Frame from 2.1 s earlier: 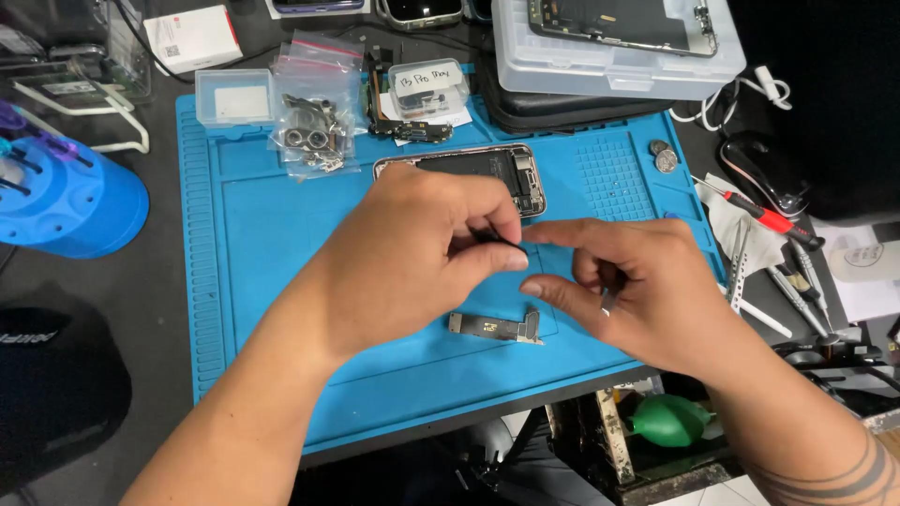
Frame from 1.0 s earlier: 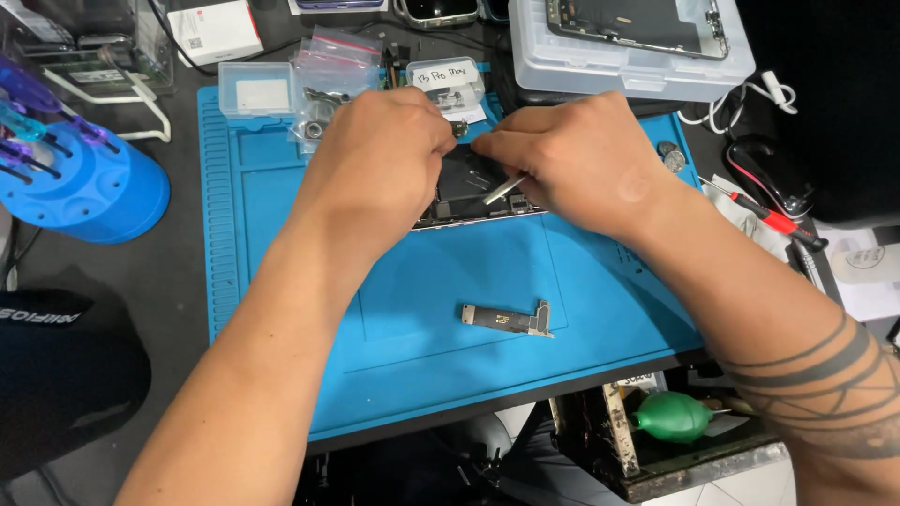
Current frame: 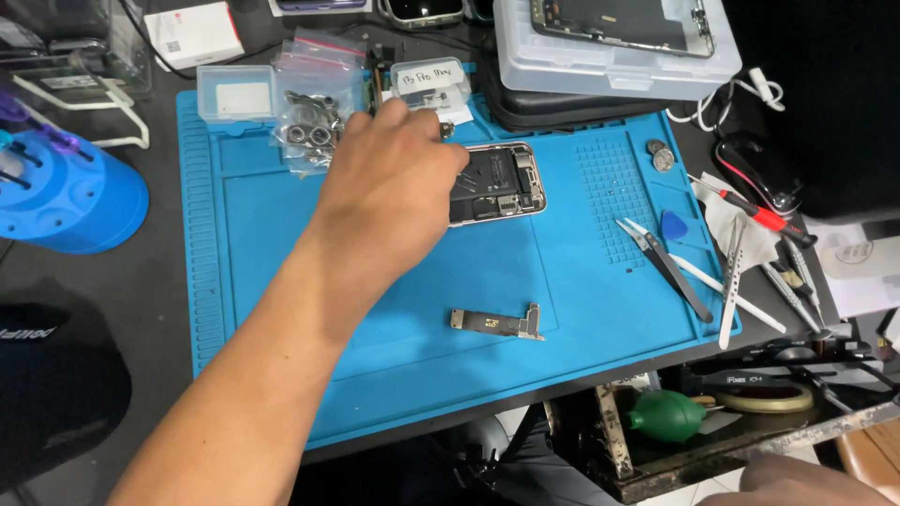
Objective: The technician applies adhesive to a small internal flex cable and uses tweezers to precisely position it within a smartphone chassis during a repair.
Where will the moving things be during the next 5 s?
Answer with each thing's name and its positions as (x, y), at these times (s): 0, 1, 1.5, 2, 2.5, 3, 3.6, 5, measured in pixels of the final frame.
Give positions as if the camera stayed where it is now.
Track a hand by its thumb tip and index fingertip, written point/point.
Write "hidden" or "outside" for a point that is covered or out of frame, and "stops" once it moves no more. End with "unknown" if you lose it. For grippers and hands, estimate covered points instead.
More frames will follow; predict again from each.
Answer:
L-shaped phone logic board: (496, 323) (511, 331) (525, 334) (530, 335) (525, 327) (531, 320) stops
translucent squeeze bottle with needle tip: (868, 254) (868, 254) (868, 254) (760, 324) (635, 404) (619, 391) stops
left hand: (409, 187)/(432, 196) (493, 340)/(480, 307) (442, 321)/(456, 349) (442, 331)/(456, 346) (452, 323)/(455, 345) (453, 319)/(458, 346) (461, 324)/(457, 348) (469, 323)/(459, 351)
right hand: outside/(484, 474) (642, 356)/(634, 314) (881, 275)/outside unknown

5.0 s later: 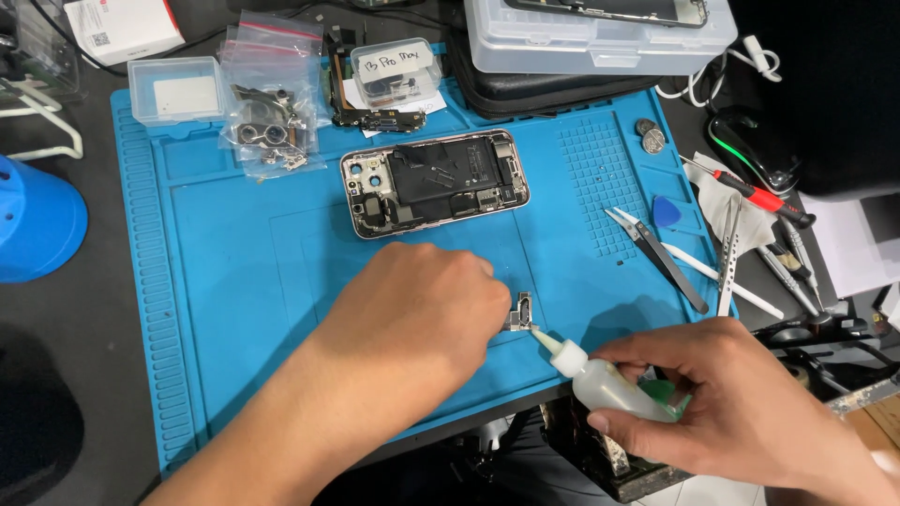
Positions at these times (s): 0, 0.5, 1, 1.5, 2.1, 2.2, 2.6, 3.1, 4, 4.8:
L-shaped phone logic board: (519, 313) (503, 302) (504, 312) (503, 301) (514, 315) (516, 319) (518, 329) (515, 326) (509, 320) (509, 321)
translucent squeeze bottle with needle tip: (612, 389) outside (890, 233) (835, 235) stops
thin metal hand tool: hidden hidden hidden hidden (591, 315) (585, 320) (586, 332) (580, 328) (586, 349) (585, 367)
left hand: (452, 318)/(442, 348) (430, 317)/(432, 338) (434, 293)/(445, 328) (431, 299)/(444, 334) (463, 308)/(471, 329) (461, 308)/(470, 335) (461, 314)/(460, 348) (469, 313)/(461, 351) (442, 310)/(447, 340) (431, 316)/(439, 340)
right hand: (596, 419)/(590, 376) (890, 256)/outside (872, 244)/(872, 252) (863, 349)/(802, 342) (565, 327)/(552, 329) (560, 329)/(546, 330) (574, 339)/(544, 344) (566, 331)/(540, 337) (560, 346)/(531, 339) (565, 359)/(529, 344)

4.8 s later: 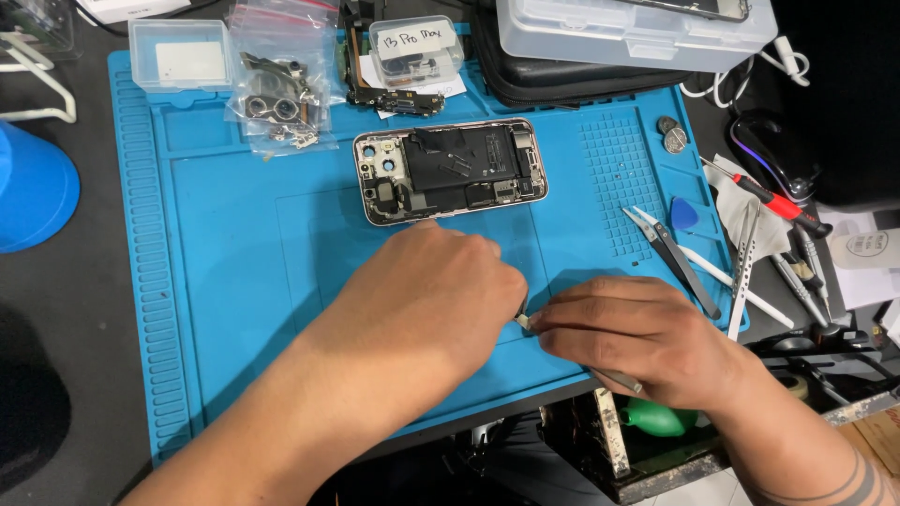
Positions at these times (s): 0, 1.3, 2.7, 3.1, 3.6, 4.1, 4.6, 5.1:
L-shaped phone logic board: (523, 319) (532, 312) hidden hidden hidden (510, 345) (512, 357) (511, 365)
thin metal hand tool: (605, 371) (587, 331) (613, 364) (609, 338) (618, 322) (595, 306) (580, 282) (605, 361)
left hand: (442, 310)/(451, 335) (473, 301)/(466, 344) (459, 301)/(463, 346) (443, 320)/(478, 309) (513, 337)/(513, 288) (491, 376)/(488, 320) (503, 360)/(491, 320) (493, 359)/(483, 329)
right hand: (586, 362)/(545, 344) (569, 335)/(552, 334) (570, 359)/(549, 347) (565, 336)/(559, 332) (576, 327)/(575, 320) (563, 317)/(556, 311) (550, 311)/(561, 304) (550, 340)/(542, 331)

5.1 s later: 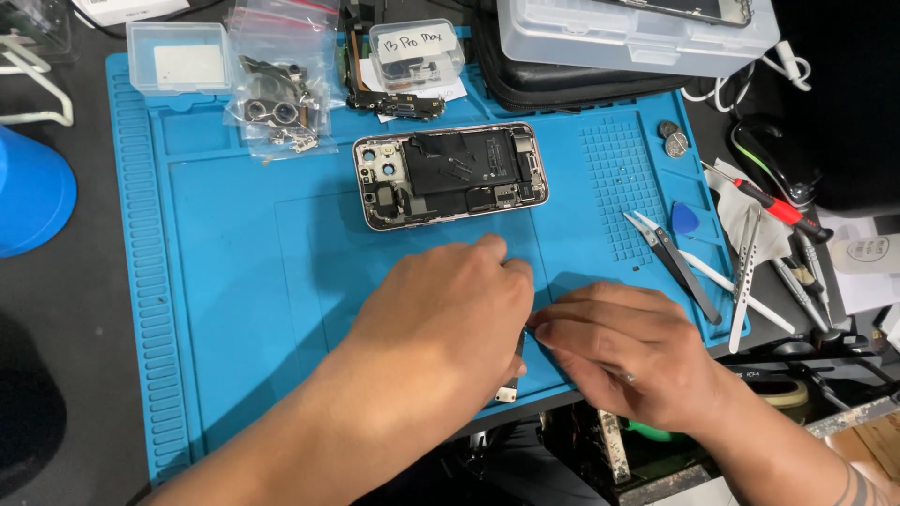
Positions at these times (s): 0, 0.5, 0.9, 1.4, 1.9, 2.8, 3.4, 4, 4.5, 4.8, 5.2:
L-shaped phone logic board: (512, 368) (512, 371) (511, 381) stops
thin metal hand tool: (607, 365) (606, 319) (611, 368) (598, 391) (613, 334) (605, 389) (606, 379) (605, 362) (605, 353) (602, 341) (602, 327)
left hand: (494, 362)/(484, 332) (505, 365)/(490, 335) (505, 368)/(486, 345) (504, 360)/(489, 336) (503, 354)/(491, 336) (501, 360)/(489, 345) (507, 363)/(491, 340) (504, 356)/(487, 346) (506, 358)/(489, 346) (512, 363)/(489, 347) (513, 364)/(489, 347)
right hand: (551, 344)/(544, 335) (552, 331)/(543, 325) (552, 341)/(540, 332) (571, 362)/(539, 345) (559, 330)/(544, 323) (578, 360)/(543, 343) (577, 348)/(542, 338) (552, 340)/(545, 328) (552, 334)/(544, 319) (553, 330)/(549, 320) (553, 324)/(546, 315)

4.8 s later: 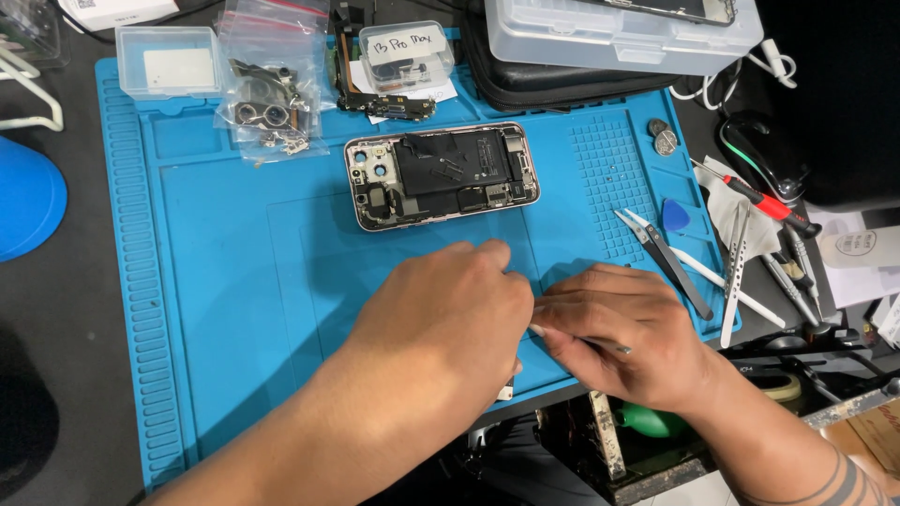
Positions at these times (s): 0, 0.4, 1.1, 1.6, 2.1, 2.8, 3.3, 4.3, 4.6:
L-shaped phone logic board: (505, 388) (507, 387) (502, 378) (514, 342) (512, 348) (502, 332) stops
thin metal hand tool: (593, 340) (593, 326) (603, 371) (601, 367) (586, 365) (599, 358) (621, 362) (620, 352) (623, 350)
left hand: (505, 363)/(482, 348) (507, 364)/(483, 347) (491, 359)/(482, 340) (496, 363)/(484, 334) (337, 216)/(335, 225) (496, 355)/(484, 328) (487, 344)/(480, 322) (487, 343)/(486, 317) (488, 343)/(486, 315)
right hand: (545, 330)/(541, 320) (544, 324)/(538, 315) (557, 344)/(540, 330) (562, 345)/(545, 333) (560, 346)/(545, 329) (558, 346)/(543, 326) (597, 348)/(560, 338) (576, 341)/(561, 330) (582, 337)/(561, 329)

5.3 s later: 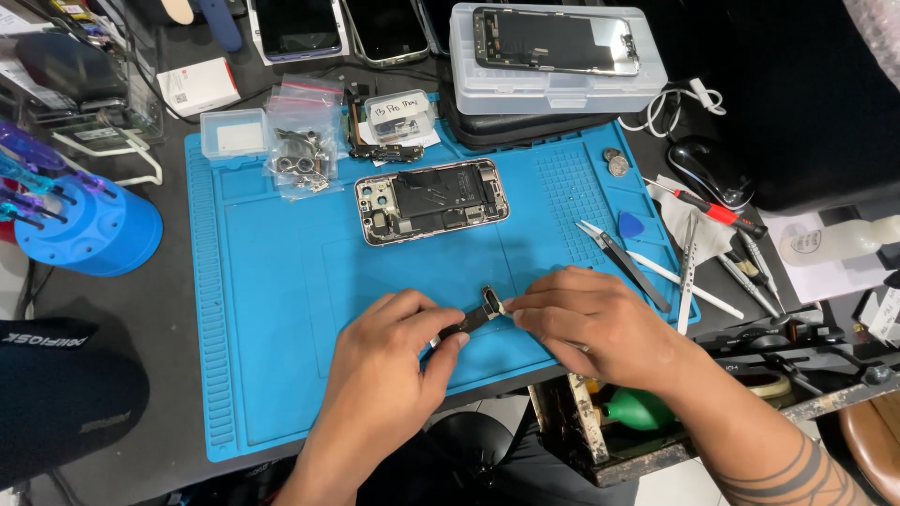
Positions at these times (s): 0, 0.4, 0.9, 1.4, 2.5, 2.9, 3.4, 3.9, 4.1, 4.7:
thin metal hand tool: (565, 342) (557, 320) (564, 340) (553, 317) (556, 325) (561, 333) (561, 340) (548, 312) (556, 339) (548, 317)
left hand: (462, 335)/(462, 317) (463, 335)/(464, 318) (462, 335)/(463, 318) (464, 335)/(464, 318) (464, 336)/(464, 319) (461, 334)/(462, 316) (440, 334)/(443, 312) stops
right hand: (533, 331)/(516, 320) (528, 320)/(514, 315) (531, 329)/(515, 320) (525, 315)/(516, 316) (525, 316)/(514, 313) (529, 322)/(514, 315) (532, 325)/(511, 316) (520, 312)/(510, 311) (526, 317)/(507, 313) (520, 310)/(509, 309)

